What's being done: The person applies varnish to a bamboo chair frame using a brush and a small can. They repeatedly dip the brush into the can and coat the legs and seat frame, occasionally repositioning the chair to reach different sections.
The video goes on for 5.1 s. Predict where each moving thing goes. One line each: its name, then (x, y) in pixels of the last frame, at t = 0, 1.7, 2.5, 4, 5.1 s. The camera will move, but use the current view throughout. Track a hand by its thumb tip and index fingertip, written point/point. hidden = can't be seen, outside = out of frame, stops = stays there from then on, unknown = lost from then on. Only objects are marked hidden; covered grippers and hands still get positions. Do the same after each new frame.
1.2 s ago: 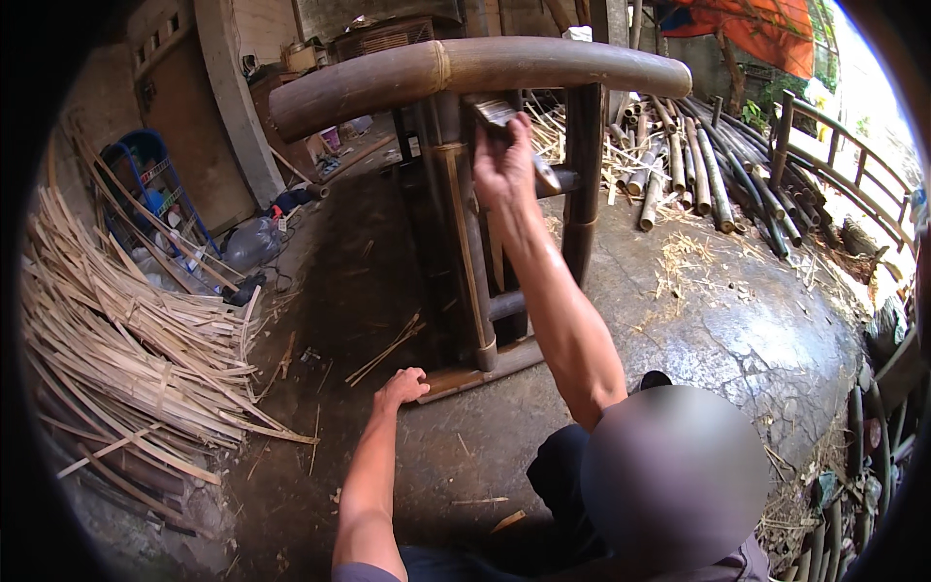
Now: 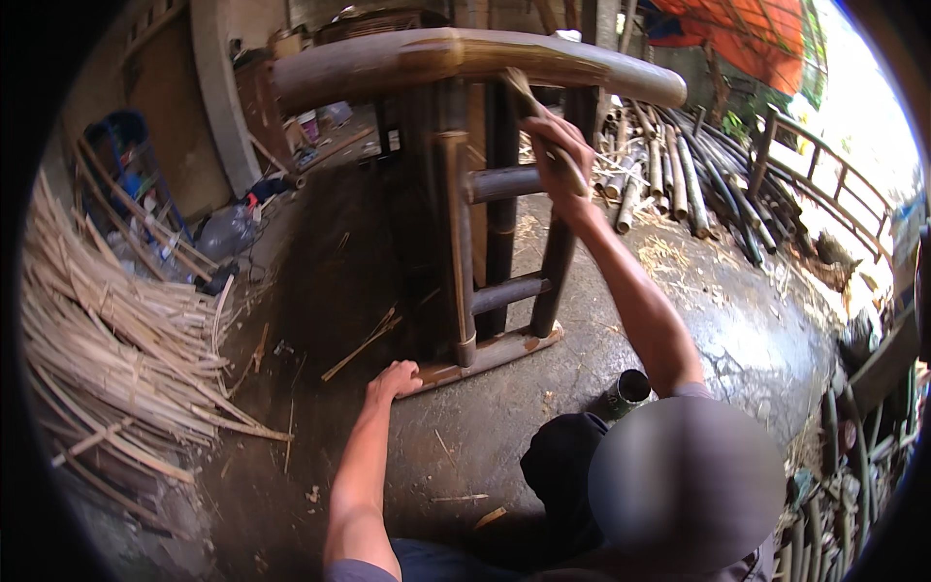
wooden-handled varnish brush: (547, 128) (507, 210) (513, 234) (532, 252) (526, 313)
left hand: (419, 384)/(416, 372) (415, 383)/(414, 371) (375, 398)/(367, 385) (412, 391)/(408, 379) (388, 404)/(384, 391)
right hand: (527, 138)/(520, 127) (509, 209)/(505, 199) (512, 219)/(518, 210) (520, 261)/(513, 261) (522, 315)/(516, 310)

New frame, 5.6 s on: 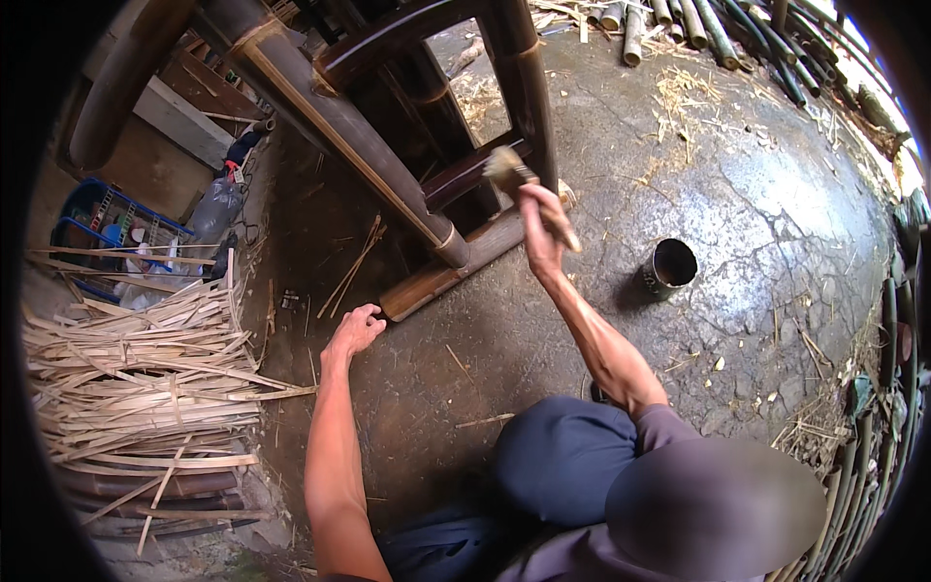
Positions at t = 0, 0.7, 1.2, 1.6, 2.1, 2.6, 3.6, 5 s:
wooden-handled varnish brush: (531, 195) (526, 200) (471, 236) (496, 217) (528, 218) (466, 144) hidden (742, 227)
left hand: (383, 325)/(376, 311) (373, 337)/(366, 322) (388, 329)/(382, 317) (374, 331)/(369, 318) (380, 321)/(374, 306) (399, 310)/(395, 297) (443, 271)/(441, 266) (377, 315)/(373, 301)
right hand: (517, 200)/(528, 183) (525, 191)/(532, 183) (472, 243)/(463, 234) (502, 222)/(489, 221) (520, 221)/(515, 221) (457, 153)/(454, 145) unknown

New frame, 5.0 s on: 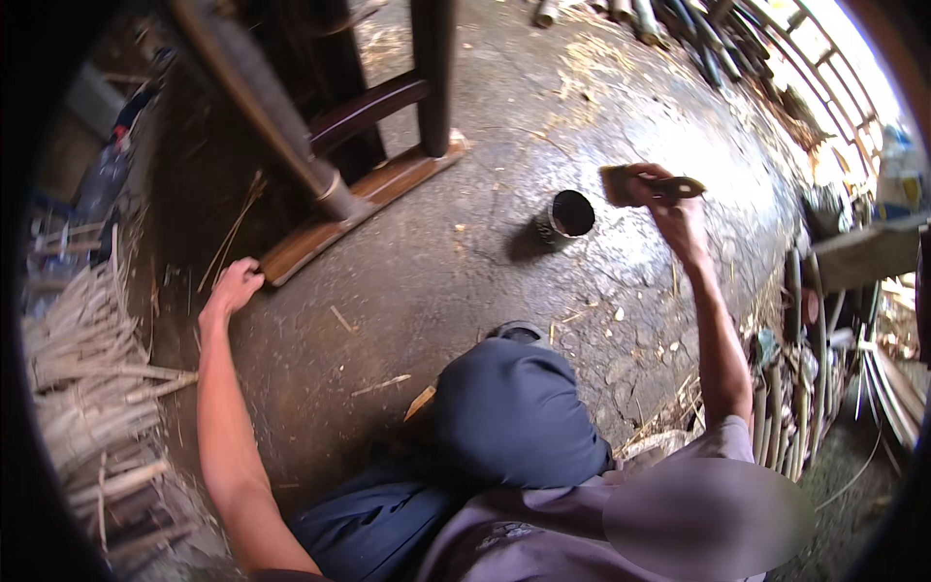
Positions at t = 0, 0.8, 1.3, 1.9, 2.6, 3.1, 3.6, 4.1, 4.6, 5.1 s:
wooden-handled varnish brush: (649, 186) (570, 211) (615, 215) (414, 168) (225, 81) (315, 102) (369, 120) (376, 210) (383, 216) (372, 174)
left hand: (257, 281)/(252, 266) (246, 297)/(241, 284) (258, 288)/(251, 275) (272, 277)/(266, 263) (291, 265)/(287, 250) (286, 272)/(281, 255) (255, 292)/(247, 277) (243, 304)/(234, 289) (234, 331)/(226, 320) (236, 324)/(228, 313)
right hand: (633, 184)/(631, 172) (560, 211)/(555, 205) (607, 207)/(607, 198) (414, 168)/(408, 158) (253, 85)/(213, 81) unknown

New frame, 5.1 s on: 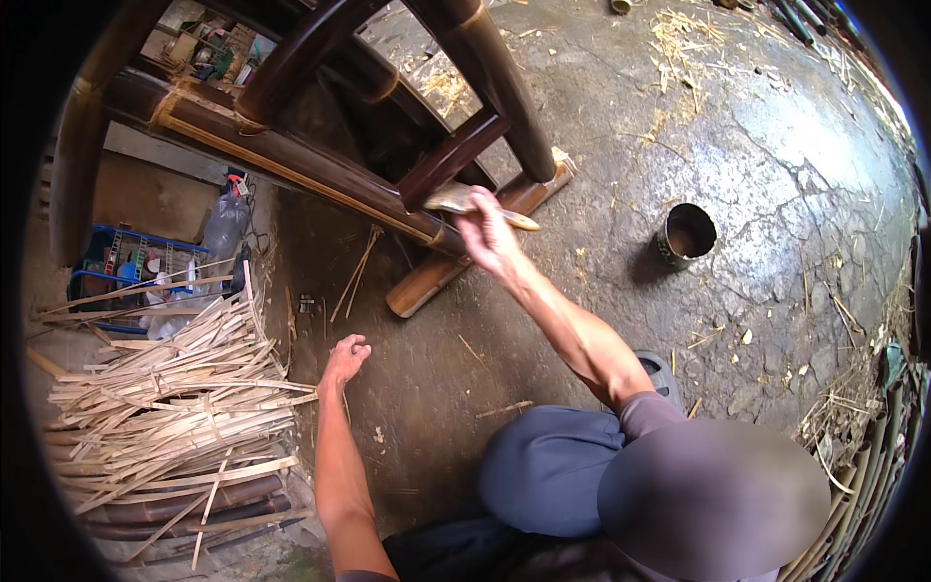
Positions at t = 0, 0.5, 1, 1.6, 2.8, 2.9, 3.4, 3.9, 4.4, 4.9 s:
wooden-handled varnish brush: (480, 210) (454, 212) (369, 130) (155, 71) hidden (52, 233) hidden hidden hidden outside
left hand: (368, 355)/(361, 344) (368, 355)/(360, 344) (371, 343)/(363, 330) (387, 321)/(381, 309) (441, 288)/(438, 280) (443, 290)/(440, 284) (425, 298)/(421, 286) (412, 312)/(407, 298) (416, 316)/(410, 302) (408, 302)/(404, 288)
right hand: (474, 205)/(475, 197) (440, 210)/(436, 205) (365, 116)/(361, 112) (127, 89)/(116, 82) unknown

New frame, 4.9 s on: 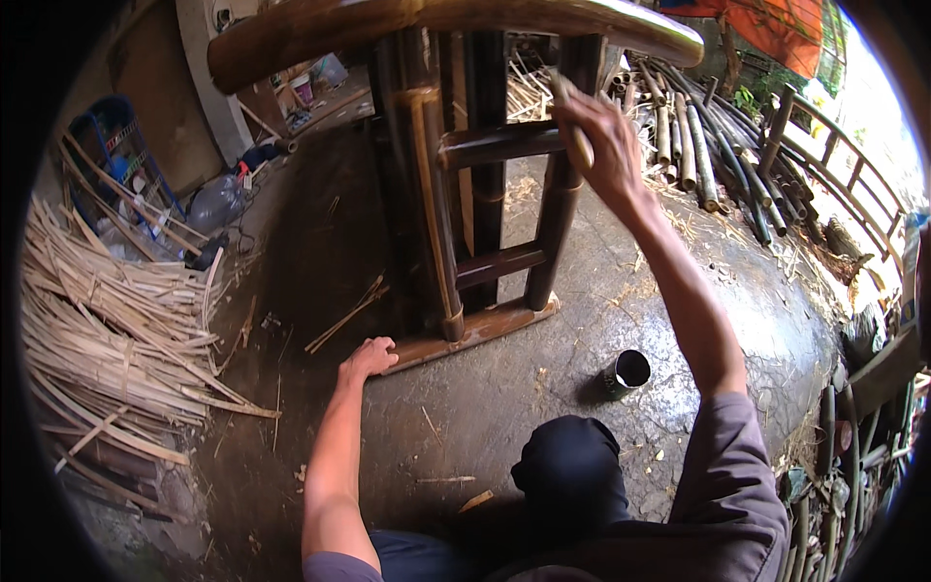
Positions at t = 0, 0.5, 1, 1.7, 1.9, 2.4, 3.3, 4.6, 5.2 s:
wooden-handled varnish brush: (572, 122) (547, 275) (502, 336) (435, 375) (396, 392) (434, 373) (587, 317) (663, 348) (645, 362)
left hand: (395, 357)/(392, 345) (395, 348)/(392, 335) (364, 359)/(359, 345) (352, 370)/(344, 358) (350, 383)/(343, 371) (345, 381)/(339, 370) (354, 377)/(347, 364) (359, 364)/(353, 351) (355, 366)/(350, 352)
right hand: (574, 133)/(559, 109) (538, 275)/(532, 264) (495, 336)/(490, 333) (436, 387)/(425, 379) (406, 399)/(393, 396) (443, 385)/(433, 379) (570, 312)/(567, 309) (648, 347)/(650, 337) (635, 366)/(635, 357)

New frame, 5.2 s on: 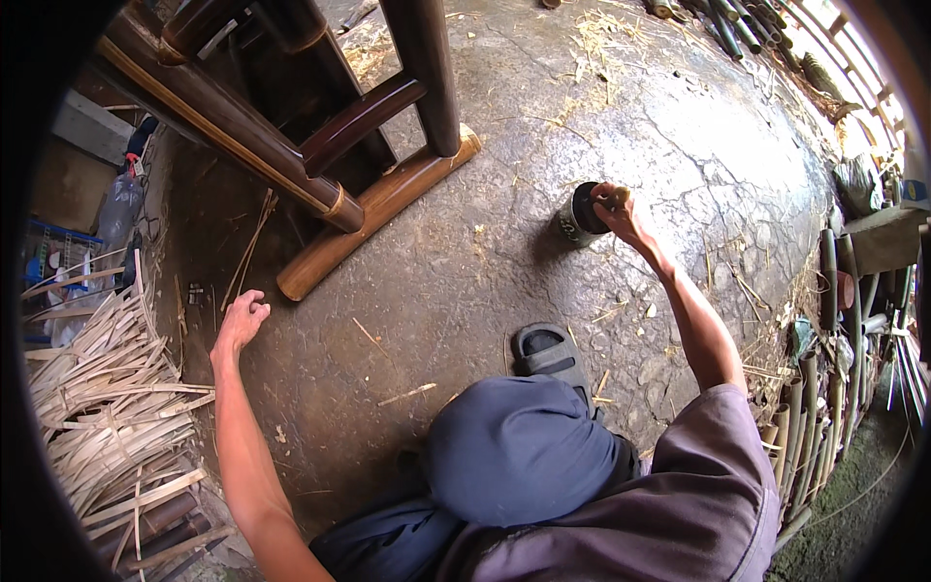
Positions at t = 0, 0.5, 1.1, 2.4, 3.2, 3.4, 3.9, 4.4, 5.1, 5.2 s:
wooden-handled varnish brush: (611, 198) (560, 203) (440, 209) (436, 202) (480, 94) (477, 29) outside hidden (708, 131) (710, 182)
left hand: (266, 308)/(258, 293) (271, 303)/(263, 289) (260, 357)/(252, 345) (264, 331)/(256, 318) (271, 309)/(263, 295) (274, 304)/(267, 290) (309, 282)/(306, 267) (352, 272)/(348, 264) (566, 276)/(548, 203) (583, 273)/(552, 203)
right hand: (599, 203)/(597, 192) (562, 196)/(559, 185) (430, 212)/(423, 203) (439, 211)/(427, 201) (470, 82)/(465, 78) (472, 22)/(473, 15) outside unknown

